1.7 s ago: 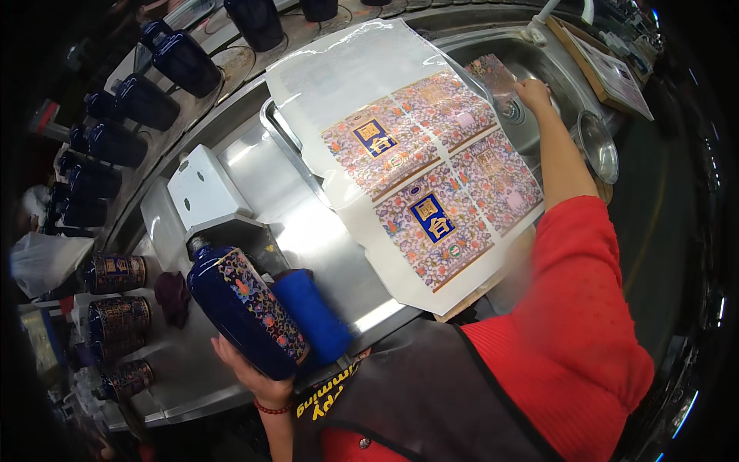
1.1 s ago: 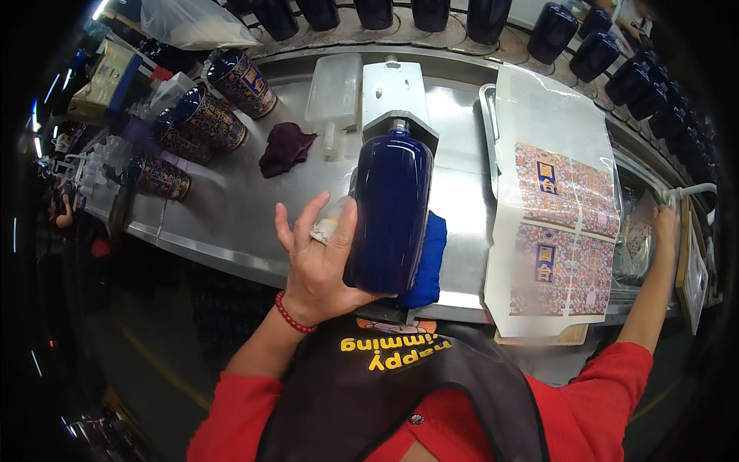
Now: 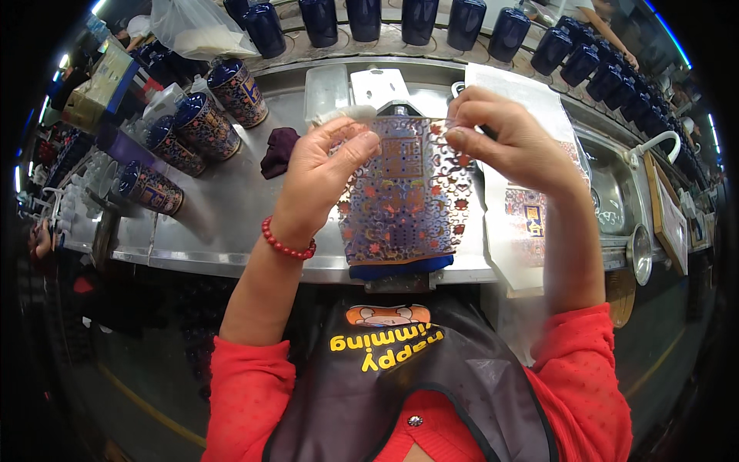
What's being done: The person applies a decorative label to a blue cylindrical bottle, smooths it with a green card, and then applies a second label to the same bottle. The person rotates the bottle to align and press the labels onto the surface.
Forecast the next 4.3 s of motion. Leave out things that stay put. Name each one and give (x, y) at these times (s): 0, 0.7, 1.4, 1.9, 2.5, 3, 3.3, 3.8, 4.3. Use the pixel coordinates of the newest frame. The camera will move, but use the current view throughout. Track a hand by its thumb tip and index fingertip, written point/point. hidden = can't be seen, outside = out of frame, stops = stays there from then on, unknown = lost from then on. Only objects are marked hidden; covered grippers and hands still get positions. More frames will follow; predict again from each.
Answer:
floral decal label with gold characters: (404, 191) (399, 185) (399, 185) (399, 182) (399, 183) (403, 186) (403, 187) (408, 186) (418, 179)
left hand: (373, 138)/(377, 141) (358, 135)/(361, 130) (396, 218)/(378, 154) (398, 257)/(361, 170) (407, 246)/(387, 167) (405, 203)/(375, 137) (405, 208)/(376, 141) (394, 252)/(354, 186) (413, 255)/(400, 198)
right hand: (441, 137)/(456, 142) (440, 132)/(439, 127) (417, 220)/(419, 155) (424, 217)/(427, 155) (422, 234)/(427, 163) (419, 207)/(429, 137) (421, 211)/(428, 140) (429, 212)/(434, 145) (424, 198)/(421, 143)

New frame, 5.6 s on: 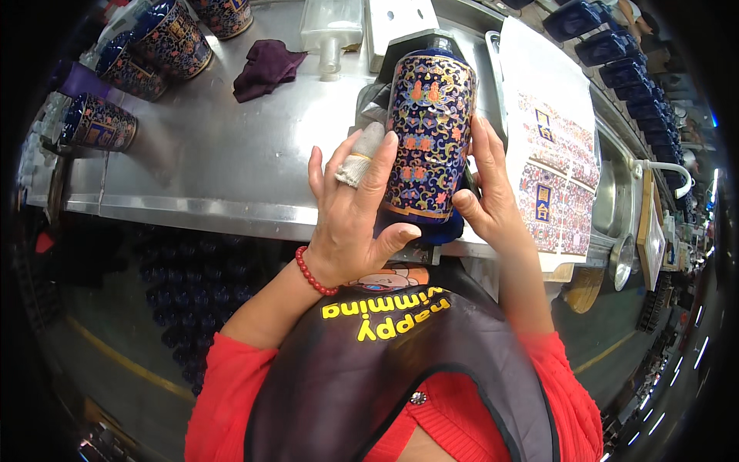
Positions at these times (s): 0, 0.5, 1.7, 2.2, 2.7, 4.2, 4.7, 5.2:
left hand: (424, 241)/(389, 136) (427, 239)/(386, 135) (432, 211)/(414, 132) (435, 213)/(427, 136) (433, 211)/(427, 136) (425, 205)/(409, 130) (434, 230)/(379, 119) (441, 218)/(382, 122)

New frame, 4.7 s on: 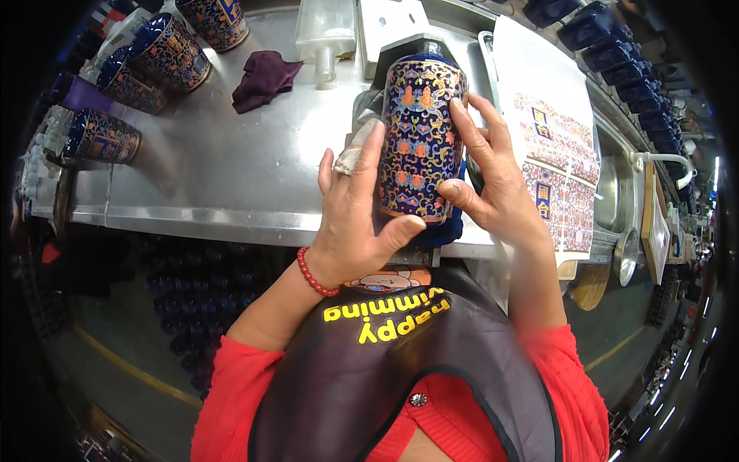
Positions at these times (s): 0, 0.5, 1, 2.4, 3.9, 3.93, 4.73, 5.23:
floral decal label with gold characters: (443, 143) (443, 142) (444, 142) (444, 141) (426, 142) (427, 142) (422, 141) (417, 140)
left hand: (432, 232)/(373, 124) (439, 219)/(376, 126) (432, 218)/(377, 129) (450, 231)/(409, 120) (424, 137)/(392, 65) (425, 137)/(393, 64) (412, 234)/(393, 120) (394, 162)/(380, 89)
right hand: (433, 192)/(450, 105) (431, 189)/(448, 105) (431, 186)/(448, 104) (447, 167)/(461, 101) (428, 199)/(454, 117) (427, 201)/(454, 116) (441, 201)/(466, 115) (429, 185)/(451, 120)

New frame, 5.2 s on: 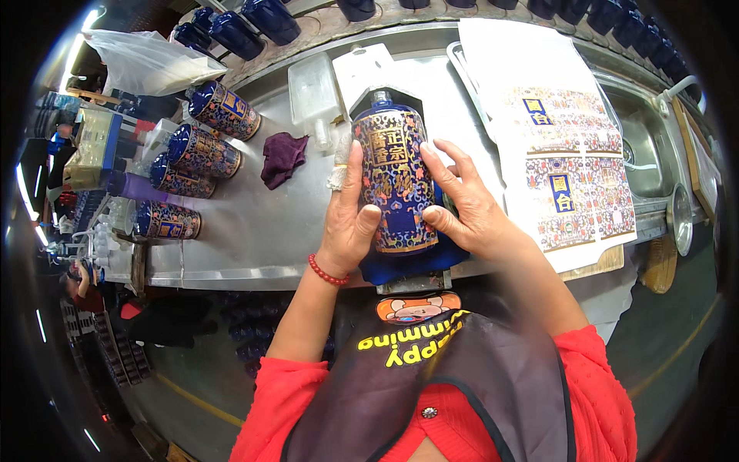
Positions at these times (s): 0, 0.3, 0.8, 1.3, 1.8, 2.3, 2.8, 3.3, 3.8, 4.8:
floral decal label with gold characters: (396, 180) (397, 180) (396, 180) (395, 179) (396, 184) (397, 184) (396, 182) (398, 181) (379, 181) (371, 176)
left hand: (371, 208)/(358, 146) (376, 208)/(357, 144) (378, 206)/(357, 141) (382, 206)/(356, 142) (380, 189)/(355, 132) (386, 190)/(353, 128) (379, 188)/(353, 128) (392, 183)/(362, 117) (416, 261)/(357, 177) (413, 263)/(418, 236)
right hand: (421, 215)/(422, 151) (424, 224)/(422, 147) (429, 237)/(421, 144) (430, 239)/(425, 144) (417, 199)/(417, 121) (418, 201)/(418, 116) (416, 186)/(412, 112) (418, 173)/(411, 108) (446, 213)/(444, 147) (442, 264)/(430, 212)

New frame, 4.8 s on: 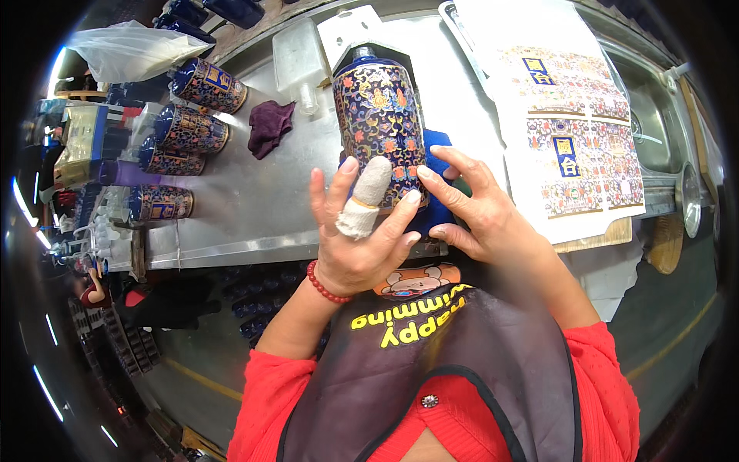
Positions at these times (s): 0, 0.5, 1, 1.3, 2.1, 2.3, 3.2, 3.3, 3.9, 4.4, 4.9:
left hand: (406, 228)/(410, 199) (402, 233)/(403, 201) (407, 237)/(405, 203) (400, 232)/(395, 195) (428, 245)/(397, 156) (410, 203)/(356, 112) (416, 161)/(363, 79) (417, 161)/(364, 78) (413, 174)/(364, 88) (415, 174)/(362, 87) (412, 183)/(360, 90)
right hand: (438, 230)/(421, 172) (435, 230)/(421, 171) (432, 232)/(419, 171) (434, 232)/(419, 171) (435, 229)/(427, 160) (426, 200)/(427, 124) (401, 158)/(400, 89) (402, 158)/(400, 88) (405, 151)/(398, 81) (401, 144)/(393, 73) (410, 162)/(404, 91)

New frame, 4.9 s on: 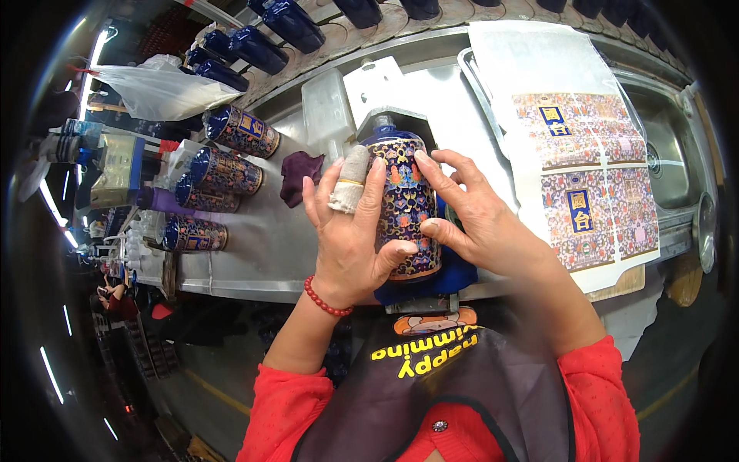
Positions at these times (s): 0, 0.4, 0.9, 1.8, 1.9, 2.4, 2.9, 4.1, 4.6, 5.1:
floral decal label with gold characters: (385, 210) (385, 206) (386, 206) (372, 195) (372, 187) (371, 187) (372, 185) (373, 198) (373, 207) (372, 205)
green squeegee card: hidden hidden hidden (497, 220) (499, 223) (497, 218) hidden hidden hidden (467, 265)
left hand: (423, 252)/(379, 162) (424, 221)/(386, 147) (428, 224)/(383, 142) (434, 286)/(400, 218) (437, 278)/(402, 211) (436, 270)/(404, 202) (432, 276)/(398, 200) (424, 297)/(404, 235) (425, 321)/(416, 269) (417, 311)/(404, 266)
right hand: (425, 227)/(420, 159) (419, 219)/(413, 149) (420, 219)/(414, 146) (495, 190)/(486, 175) (496, 190)/(489, 178) (495, 193)/(495, 177) (457, 228)/(432, 194) (456, 245)/(427, 210) (463, 257)/(432, 225) (460, 298)/(430, 262)

